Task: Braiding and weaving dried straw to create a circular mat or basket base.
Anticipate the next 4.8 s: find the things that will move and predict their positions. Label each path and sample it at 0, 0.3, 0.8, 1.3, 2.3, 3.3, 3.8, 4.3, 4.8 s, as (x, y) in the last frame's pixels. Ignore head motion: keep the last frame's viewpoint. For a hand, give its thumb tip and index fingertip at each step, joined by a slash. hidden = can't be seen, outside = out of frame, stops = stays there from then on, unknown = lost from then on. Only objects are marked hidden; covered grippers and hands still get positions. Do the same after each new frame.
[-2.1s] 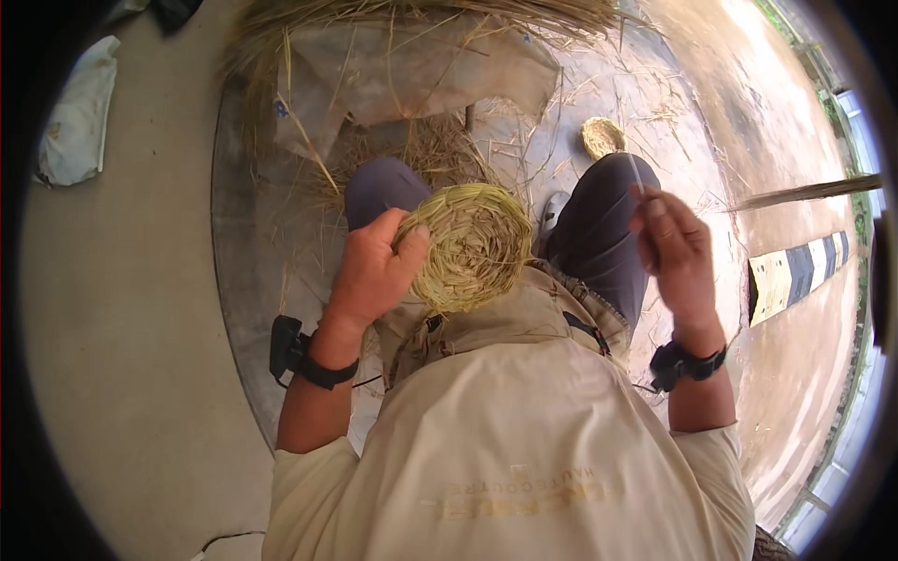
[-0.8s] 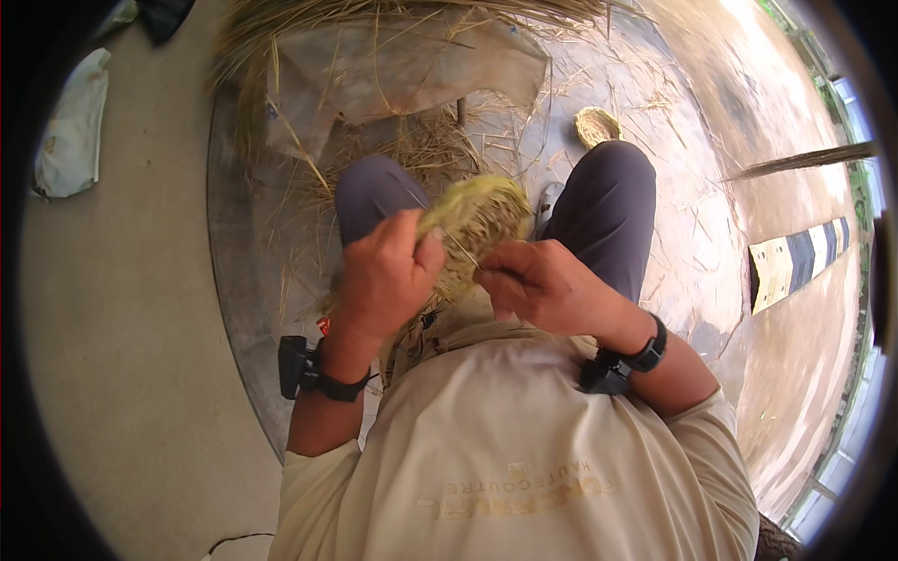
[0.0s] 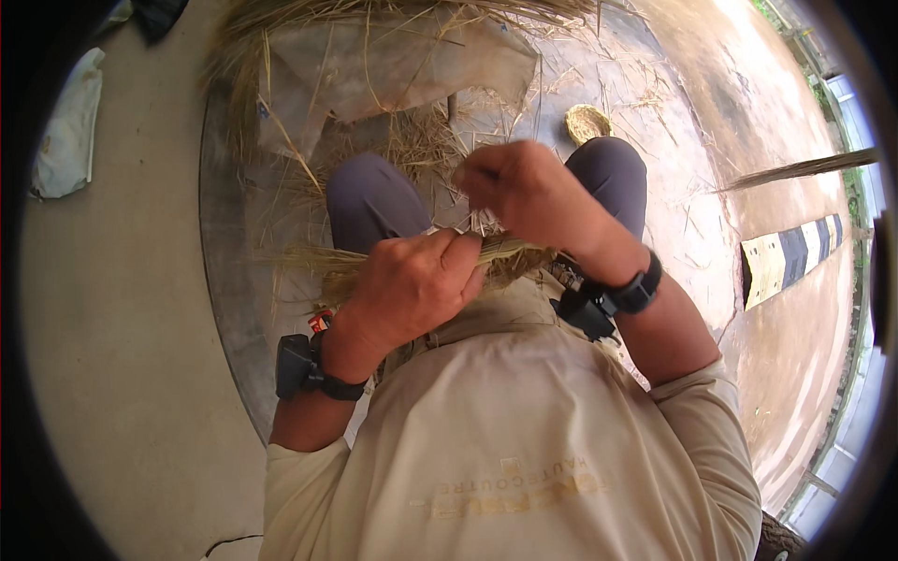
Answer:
coiled straw basket with loose straw tail: (491, 258) (489, 267) (412, 274) (466, 288) (482, 288) (444, 233) (461, 233) (478, 222) (471, 232)
long threaded metal needle: (470, 219) (471, 199) (502, 214) (524, 225) hidden (648, 143) (458, 244) (459, 236) (452, 242)
left hand: (468, 266)/(465, 251) (455, 266)/(452, 251) (370, 259)/(365, 244) (435, 253)/(448, 216) (443, 251)/(432, 248) (399, 214)/(389, 223) (419, 220)/(407, 227) (440, 233)/(431, 222) (437, 236)/(426, 224)
right hand: (463, 174)/(473, 185) (491, 136)/(462, 137) (687, 127)/(666, 107) (537, 252)/(537, 261) (537, 210)/(529, 228) (655, 169)/(633, 158) (487, 267)/(477, 262) (469, 245)/(461, 259) (467, 259)/(480, 258)

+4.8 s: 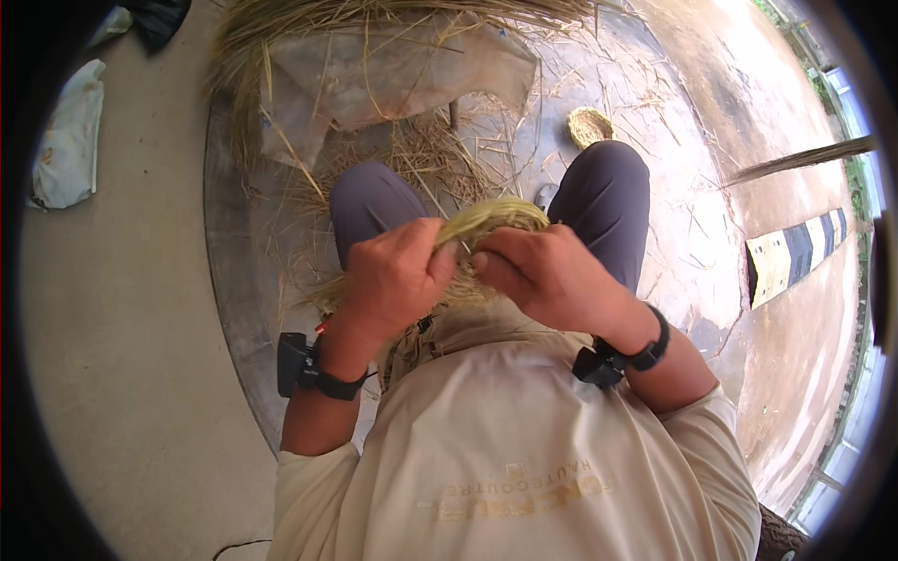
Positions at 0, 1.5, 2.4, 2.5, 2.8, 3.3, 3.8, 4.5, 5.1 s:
coiled straw basket with loose straw tail: (484, 238) (494, 287) (519, 290) (518, 290) (525, 289) (490, 287) (462, 303) (490, 304) (483, 304)
long threaded metal needle: (466, 248) hidden hidden hidden hidden hidden hidden hidden (496, 230)
left hand: (450, 242)/(440, 231) (462, 268)/(455, 258) (491, 275)/(480, 257) (492, 276)/(481, 256) (498, 287)/(482, 276) (464, 277)/(452, 257) (430, 283)/(421, 266) (467, 273)/(483, 238) (432, 281)/(428, 267)
right hand: (481, 266)/(494, 264) (521, 290)/(504, 268) (484, 234)/(494, 246) (483, 231)/(490, 244) (506, 212)/(498, 223) (656, 110)/(640, 104) (649, 150)/(630, 150) (565, 188)/(547, 223) (513, 278)/(522, 264)

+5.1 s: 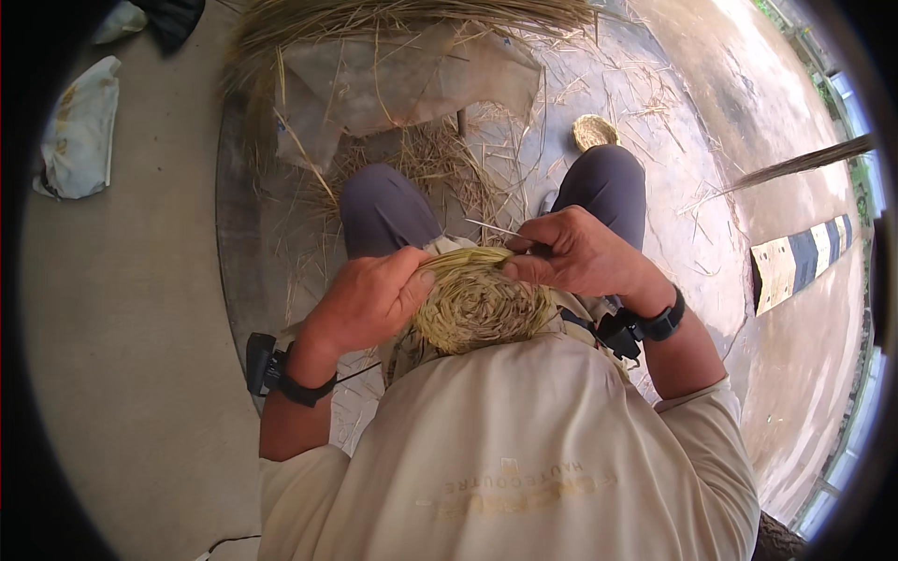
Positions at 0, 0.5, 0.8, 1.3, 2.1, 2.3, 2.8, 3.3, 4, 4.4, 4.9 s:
coiled straw basket with loose straw tail: (480, 299) (493, 288) (486, 259) (449, 235) (473, 232) (474, 228) (478, 225) (493, 266) (415, 273) (476, 283) (483, 278)
long threaded metal needle: (492, 227) (459, 320) (434, 385) (601, 160) (464, 255) (459, 252) hidden hidden (710, 74) (452, 215) (551, 173)
left hand: (431, 275)/(428, 263) (452, 258)/(452, 242) (444, 250)/(446, 225) (404, 221)/(398, 229) (432, 234)/(422, 225) (434, 237)/(425, 228) (435, 239)/(430, 224) (464, 264)/(455, 257) (373, 264)/(370, 249) (446, 256)/(444, 240) (450, 233)/(455, 225)
right hand: (509, 272)/(518, 260) (525, 122)/(492, 132) (447, 360)/(428, 354) (606, 193)/(589, 183) (489, 277)/(483, 274) (479, 268)/(473, 266) (469, 265)/(473, 273) (457, 204)/(471, 211) (701, 110)/(683, 93) (483, 208)/(464, 217) (552, 124)/(527, 150)

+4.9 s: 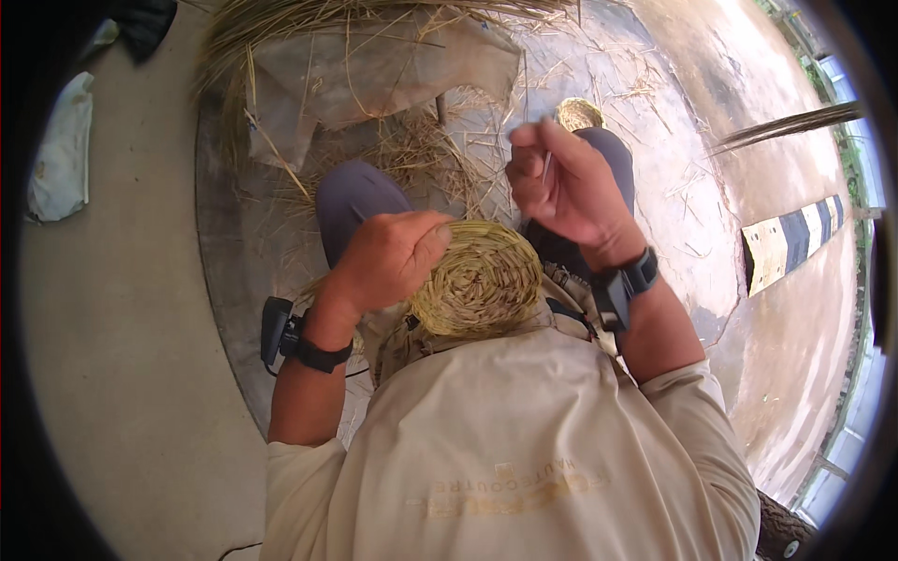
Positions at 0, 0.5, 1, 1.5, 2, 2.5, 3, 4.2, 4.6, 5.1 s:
coiled straw basket with loose straw tail: (476, 278) (475, 281) (480, 251) (455, 246) (461, 226) (465, 221) (456, 218) (429, 262) (449, 280) (466, 275)
long threaded metal needle: (544, 165) (482, 186) (397, 381) (430, 302) (458, 240) (454, 239) (448, 239) hidden hidden (509, 205)
left hand: (440, 233)/(444, 223) (421, 254)/(419, 246) (432, 244)/(434, 227) (414, 225)/(404, 233) (417, 220)/(405, 228) (429, 229)/(417, 226) (418, 227)/(410, 209) (403, 252)/(396, 237) (407, 257)/(402, 240) (434, 238)/(423, 234)
right hand: (544, 113)/(519, 142) (487, 226)/(498, 239) (428, 353)/(409, 341) (565, 197)/(547, 185) (483, 262)/(476, 258) (476, 261)/(470, 262) (468, 265)/(469, 273) (648, 94)/(630, 89) (643, 94)/(627, 91) (525, 224)/(524, 228)

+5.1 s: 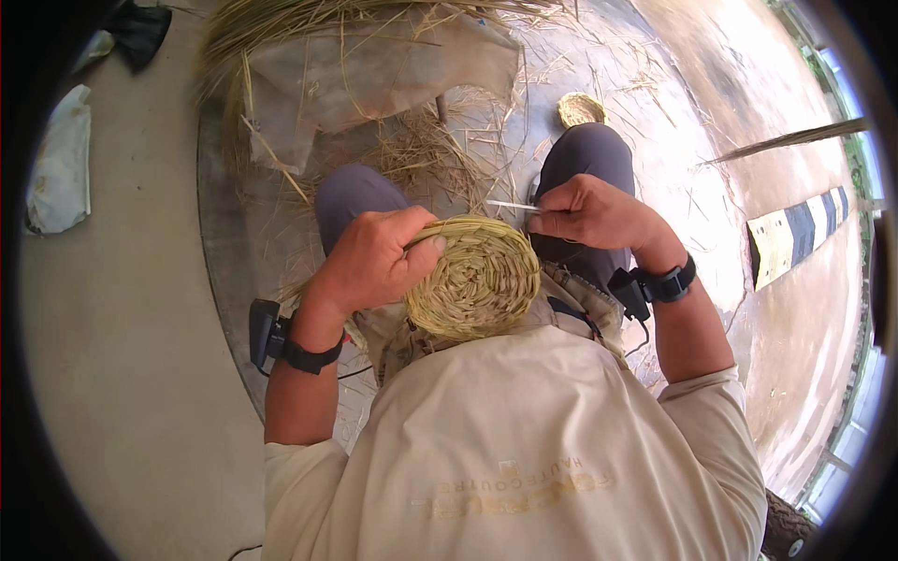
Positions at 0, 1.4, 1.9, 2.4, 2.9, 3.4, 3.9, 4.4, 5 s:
coiled straw basket with loose straw tail: (471, 278) (545, 241) (562, 255) (559, 248) (557, 245) (554, 247) stops
long threaded metal needle: (514, 206) (537, 156) (561, 177) (561, 175) (563, 173) (566, 174) (564, 173) stops
small bunch of dried straw stalks: hidden hidden hidden hidden hidden outside (380, 0) (402, 25) (399, 22)
left hand: (439, 241)/(428, 237) (314, 209)/(306, 163) (341, 156)/(335, 127) (403, 19)/outside outside outside outside (442, 38)/(468, 29) (430, 34)/(455, 23)
right hand: (530, 226)/(530, 229) (550, 183)/(569, 197) (568, 198)/(583, 215) (568, 194)/(580, 212) (570, 192)/(581, 210) (567, 193)/(579, 212) stops

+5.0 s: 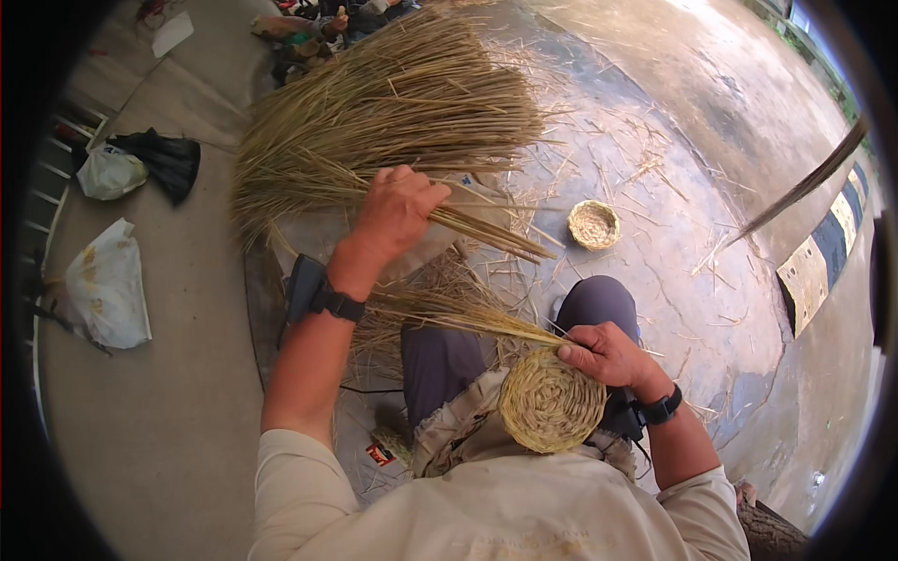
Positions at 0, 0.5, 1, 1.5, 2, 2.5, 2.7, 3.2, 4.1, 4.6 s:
coiled straw basket with loose straw tail: (551, 398) (550, 400) (550, 399) (553, 391) (529, 408) (564, 374) (550, 380) (547, 388) (531, 403) (526, 428)
long threaded metal needle: (558, 330) (562, 334) (564, 334) (563, 328) (572, 321) (583, 314) (568, 327) (561, 337) (544, 351) (516, 359)
small bunch of dried straw stalks: (396, 201) (420, 206) (390, 176) (163, 246) (75, 374) (427, 410) (458, 406) (454, 413) (450, 418) (428, 427)
left hand: (426, 208)/(446, 192) (469, 206)/(487, 189) (425, 180)/(412, 168) (96, 230)/(108, 210) (82, 357)/(58, 344) (434, 412)/(422, 408) (462, 410)/(451, 407) (483, 409)/(486, 388) (494, 398)/(486, 398) (479, 416)/(468, 400)
right hand: (561, 352)/(579, 358) (559, 352)/(573, 357) (559, 352)/(575, 357) (561, 348)/(575, 354) (539, 364)/(558, 365) (580, 337)/(603, 347) (566, 345)/(588, 351) (558, 354)/(578, 357) (544, 371)/(556, 369) (521, 382)/(550, 382)

